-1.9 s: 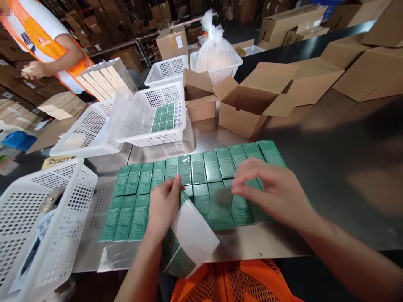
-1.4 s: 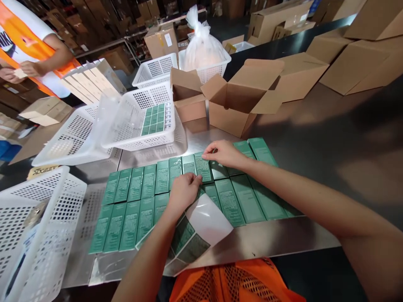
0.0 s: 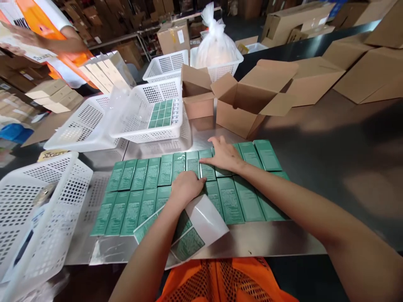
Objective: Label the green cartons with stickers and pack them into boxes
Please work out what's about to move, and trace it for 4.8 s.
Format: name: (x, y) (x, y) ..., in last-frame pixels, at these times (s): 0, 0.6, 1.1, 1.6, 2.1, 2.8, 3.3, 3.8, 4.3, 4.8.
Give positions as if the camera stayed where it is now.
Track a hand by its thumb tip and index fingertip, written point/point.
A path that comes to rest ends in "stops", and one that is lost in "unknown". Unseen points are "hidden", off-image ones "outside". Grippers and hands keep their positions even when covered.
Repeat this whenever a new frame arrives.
sticker backing sheet: (192, 229) (191, 235) (191, 234) (188, 229) (207, 234) (213, 222) (209, 227) (195, 222) (193, 212) (192, 236)
green label sticker: hidden (189, 193) (190, 199) (233, 211) (224, 163) (222, 164) stops
green label sticker: hidden hidden hidden hidden hidden hidden hidden hidden (209, 223) (221, 231)
left hand: (204, 177)/(198, 187) (177, 173)/(185, 175) (188, 182)/(189, 191) (182, 169)/(180, 177) (217, 170)/(216, 179) (217, 171)/(215, 180) (218, 174)/(214, 182) (175, 161)/(178, 170) (168, 186)/(162, 170) (167, 211)/(159, 220)
right hand: (200, 159)/(209, 142) (194, 201)/(192, 182) (207, 194)/(197, 197) (240, 199)/(240, 204) (223, 150)/(224, 151) (219, 152)/(222, 154) (220, 155)/(223, 135) (223, 185)/(223, 162) (216, 215)/(211, 196) (227, 216)/(223, 204)

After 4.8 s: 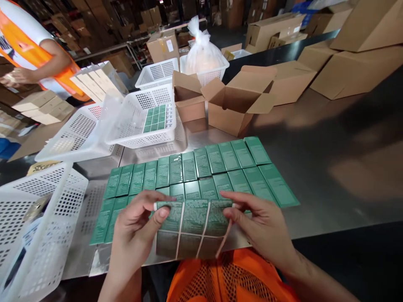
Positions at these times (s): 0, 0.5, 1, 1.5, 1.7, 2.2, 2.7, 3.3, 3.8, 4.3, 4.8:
sticker backing sheet: (193, 226) (215, 249) (234, 268) (239, 272) (239, 270) (237, 270) (230, 276) (220, 257) (229, 218) (225, 216) (222, 213)
green label sticker: (218, 217) (315, 273) (253, 192) (249, 196) (247, 196) (246, 196) (246, 194) (246, 187) stops
green label sticker: hidden hidden hidden hidden hidden hidden hidden hidden (229, 207) (235, 177) (239, 155)
right hand: (224, 206)/(219, 195) (329, 249)/(311, 258) (251, 179)/(250, 179) (240, 181)/(243, 184) (241, 182)/(243, 184) (240, 182)/(243, 184) (244, 178)/(244, 158) (252, 229)/(246, 183) (240, 200)/(241, 193) (293, 259)/(300, 268) (236, 143)/(235, 142)

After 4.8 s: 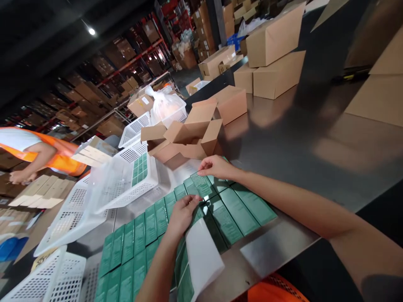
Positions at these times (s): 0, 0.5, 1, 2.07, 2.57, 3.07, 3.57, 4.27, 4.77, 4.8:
sticker backing sheet: (198, 256) (210, 253) (211, 251) (203, 242) (218, 245) (179, 231) (231, 301) outside outside outside
green label sticker: hidden hidden hidden (194, 217) (207, 243) (234, 298) (237, 209) (240, 216) (239, 212) (239, 212)
left hand: (201, 194)/(202, 202) (202, 195)/(203, 203) (202, 196)/(204, 203) (187, 203)/(188, 215) (183, 208)/(187, 204) (163, 203)/(164, 201) (240, 221)/(239, 235) (241, 227)/(246, 244) (244, 230)/(243, 247) (243, 228)/(242, 246)
right hand: (197, 174)/(199, 172) (201, 176)/(203, 175) (202, 177)/(204, 176) (197, 208)/(198, 205) (212, 247)/(206, 249) (241, 297)/outside (230, 196)/(233, 195) (229, 204)/(234, 201) (231, 205)/(220, 170) (231, 202)/(220, 173)

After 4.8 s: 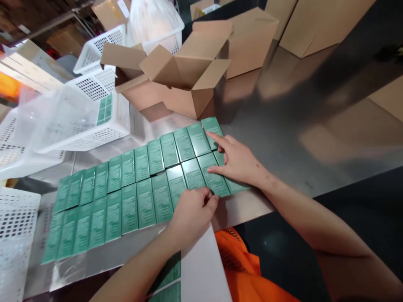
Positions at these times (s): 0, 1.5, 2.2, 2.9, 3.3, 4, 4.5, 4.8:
sticker backing sheet: (197, 268) (178, 198) (176, 206) (174, 228) (177, 219) (179, 211) (181, 212) (180, 208)
green label sticker: (215, 178) hidden (215, 170) stops
green label sticker: hidden (199, 221) (198, 210) (185, 225) (201, 136) (200, 141) stops
green label sticker: hidden (171, 216) (169, 209) (157, 186) (174, 185) (196, 183) (196, 182) (194, 179)
green label sticker: hidden (152, 209) (143, 205) (141, 184) hidden hidden hidden hidden
left hand: (214, 194)/(208, 208) (130, 153)/(134, 149) (145, 201)/(139, 186) (144, 174)/(139, 174) unknown
right hand: (209, 168)/(207, 134) (211, 218)/(226, 192) (203, 210)/(205, 192) (225, 240)/(210, 241) (197, 123)/(200, 119) (195, 130)/(199, 130) (196, 131)/(199, 131) (196, 134)/(198, 124)

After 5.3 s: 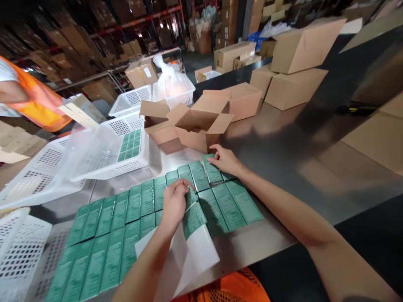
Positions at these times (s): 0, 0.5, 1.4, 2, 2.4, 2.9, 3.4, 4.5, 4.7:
sticker backing sheet: (186, 247) (193, 248) (235, 276) (242, 287) (244, 286) (244, 284) (242, 289) (196, 254) (197, 264)
green label sticker: (194, 218) (204, 201) (244, 196) (242, 206) (243, 208) (243, 208) (245, 207) (245, 203) (245, 203)
green label sticker: (190, 200) (188, 195) hidden hidden hidden hidden hidden (194, 210) (200, 217)
left hand: (185, 185)/(192, 191) (185, 181)/(183, 186) (250, 209)/(246, 220) (246, 218)/(245, 231) (246, 217)/(245, 231) (246, 218)/(245, 230) (249, 227)/(243, 238) (191, 200)/(184, 213) (197, 206)/(185, 223)
right hand: (208, 160)/(209, 150) (216, 196)/(211, 199) (251, 183)/(246, 180) (240, 192)/(241, 190) (239, 192)/(240, 191) (239, 193)/(241, 192) (237, 191)/(237, 166) (248, 211)/(235, 185) (208, 213)/(210, 204)

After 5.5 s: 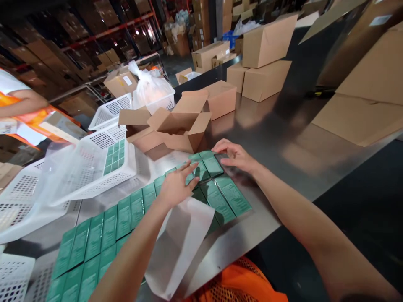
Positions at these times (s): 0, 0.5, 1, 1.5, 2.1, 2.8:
sticker backing sheet: (179, 243) (184, 244) (199, 236) (212, 236) stops
green label sticker: (212, 154) (207, 154) (217, 160) (215, 165) (212, 167) (211, 167)
left hand: (195, 179)/(196, 172) (205, 186)/(204, 176) (210, 173)/(206, 176) (212, 175)/(211, 183) stops
right hand: (220, 162)/(214, 152) (224, 158)/(217, 149) (217, 155)/(220, 151) (214, 153)/(216, 155) (206, 158)/(207, 158) (207, 158)/(209, 159)

